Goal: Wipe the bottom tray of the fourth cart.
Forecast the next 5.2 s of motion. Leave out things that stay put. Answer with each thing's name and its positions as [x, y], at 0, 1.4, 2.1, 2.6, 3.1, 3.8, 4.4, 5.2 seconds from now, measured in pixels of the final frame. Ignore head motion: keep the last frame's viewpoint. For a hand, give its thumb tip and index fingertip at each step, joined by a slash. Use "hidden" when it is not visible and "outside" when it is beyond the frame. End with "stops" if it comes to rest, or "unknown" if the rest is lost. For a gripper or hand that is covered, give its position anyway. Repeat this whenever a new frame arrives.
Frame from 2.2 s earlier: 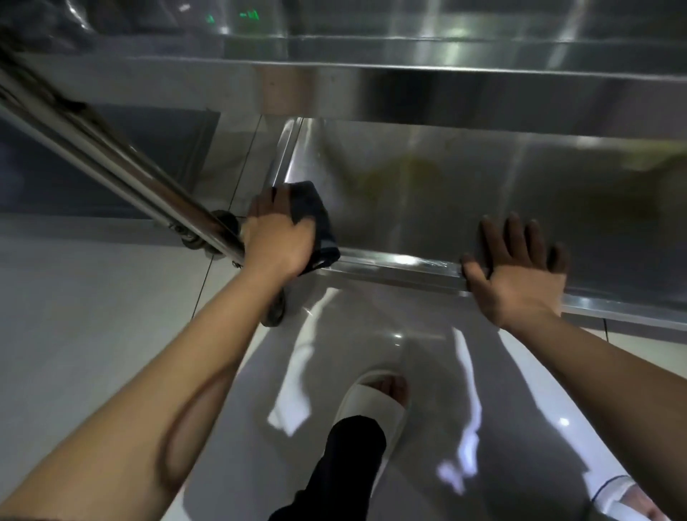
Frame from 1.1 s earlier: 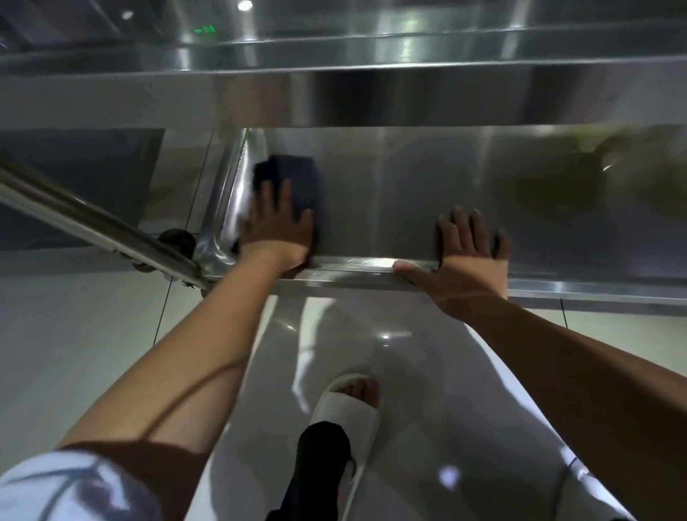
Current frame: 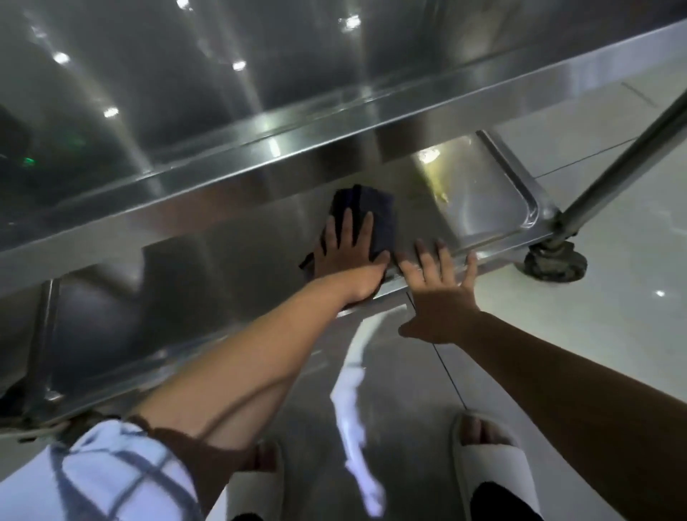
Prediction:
dark gray cleaning cloth: [360, 221] [466, 178] [402, 183] [522, 188] [529, 213] [350, 167] [336, 221] [36, 342]
left hand: [384, 249]/[367, 212] [480, 200]/[470, 167] [430, 205]/[410, 173] [526, 215]/[538, 177] [535, 253]/[553, 214] [373, 189]/[357, 163] [338, 250]/[341, 216] [80, 343]/[45, 327]
right hand: [399, 331]/[403, 253] [403, 321]/[410, 258] [621, 177]/[634, 165] [621, 181]/[621, 172] [629, 187]/[628, 176] [607, 198]/[623, 192] [299, 333]/[356, 264] [273, 336]/[333, 264]

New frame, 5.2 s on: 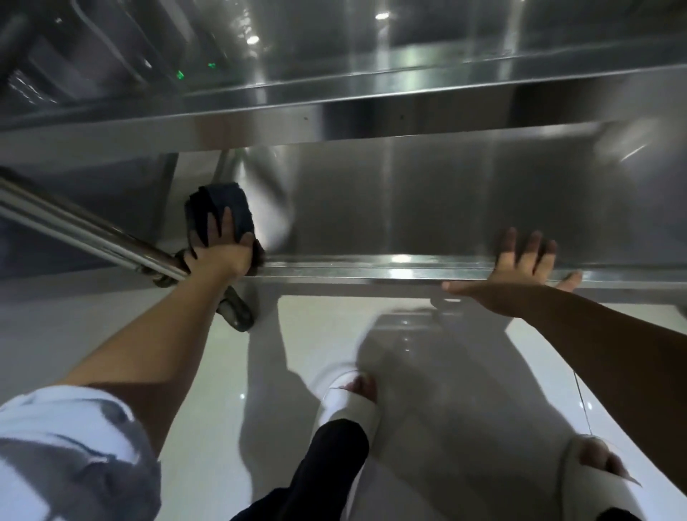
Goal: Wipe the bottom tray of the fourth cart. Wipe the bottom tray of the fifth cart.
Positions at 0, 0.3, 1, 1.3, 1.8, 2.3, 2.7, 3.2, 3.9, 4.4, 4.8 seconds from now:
dark gray cleaning cloth: [220, 220] [319, 237] [481, 351] hidden hidden hidden hidden hidden hidden hidden hidden
left hand: [250, 233]/[227, 211] [361, 273]/[331, 228] [473, 313]/[495, 310] unknown
right hand: [437, 284]/[508, 235] [437, 284]/[510, 230] [557, 440]/[522, 288] unknown

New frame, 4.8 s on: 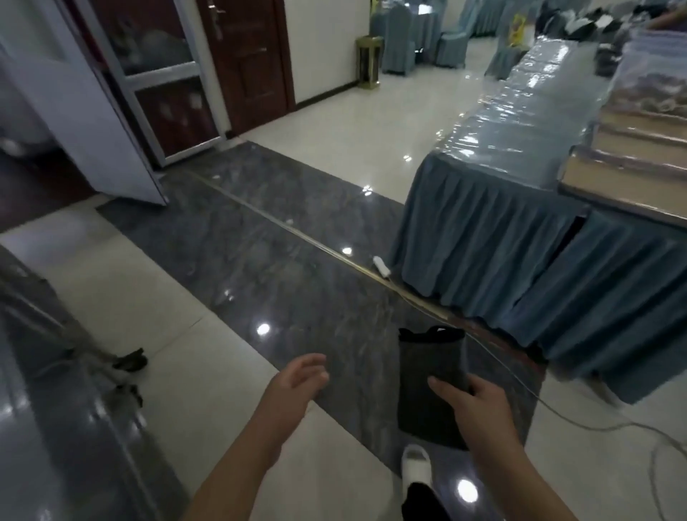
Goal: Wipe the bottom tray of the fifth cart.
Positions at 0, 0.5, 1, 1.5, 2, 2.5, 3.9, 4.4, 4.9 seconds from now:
dark gray cleaning cloth: [433, 385] [286, 270] [179, 284] [147, 296] [196, 325] [161, 370] [129, 467] [120, 423] [157, 510]
left hand: [325, 374]/[327, 360] [241, 323]/[234, 308] [180, 290]/[166, 285] [128, 297]/[133, 303] [176, 344]/[177, 343] [194, 428]/[171, 452] [203, 485]/outside stops
right hand: [428, 381]/[430, 380] [288, 268]/[287, 270] [175, 278]/[183, 289] [179, 300]/[123, 297] [199, 320]/[194, 330] [166, 368]/[153, 372] [144, 465]/[123, 483] [122, 432]/[102, 433] [170, 509]/outside

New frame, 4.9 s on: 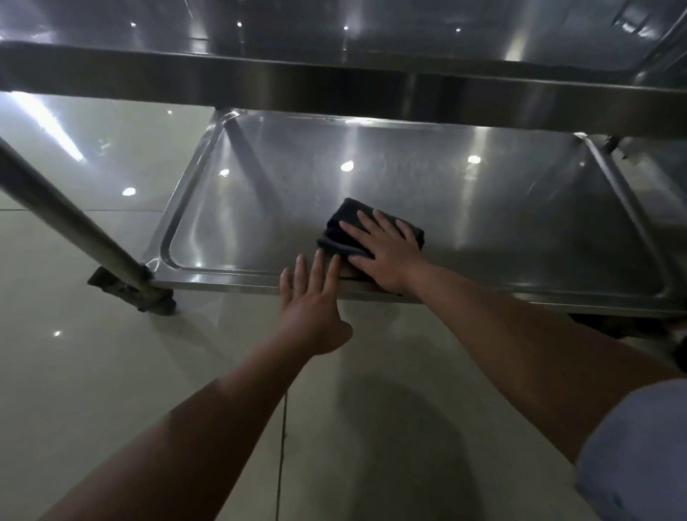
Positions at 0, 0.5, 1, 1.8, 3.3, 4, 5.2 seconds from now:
dark gray cleaning cloth: [367, 238] [532, 262] [317, 253] [252, 251] [310, 260] [598, 282] [527, 327]
left hand: [341, 320]/[332, 250] [238, 309]/[207, 248] [238, 325]/[204, 268] [120, 241]/[115, 243] [130, 250]/[82, 248] [435, 328]/[451, 267] [401, 317]/[387, 263]
right hand: [350, 254]/[343, 221] [513, 260]/[513, 235] [300, 277]/[285, 250] [243, 275]/[222, 255] [294, 299]/[279, 257] [572, 327]/[579, 264] [563, 351]/[502, 299]

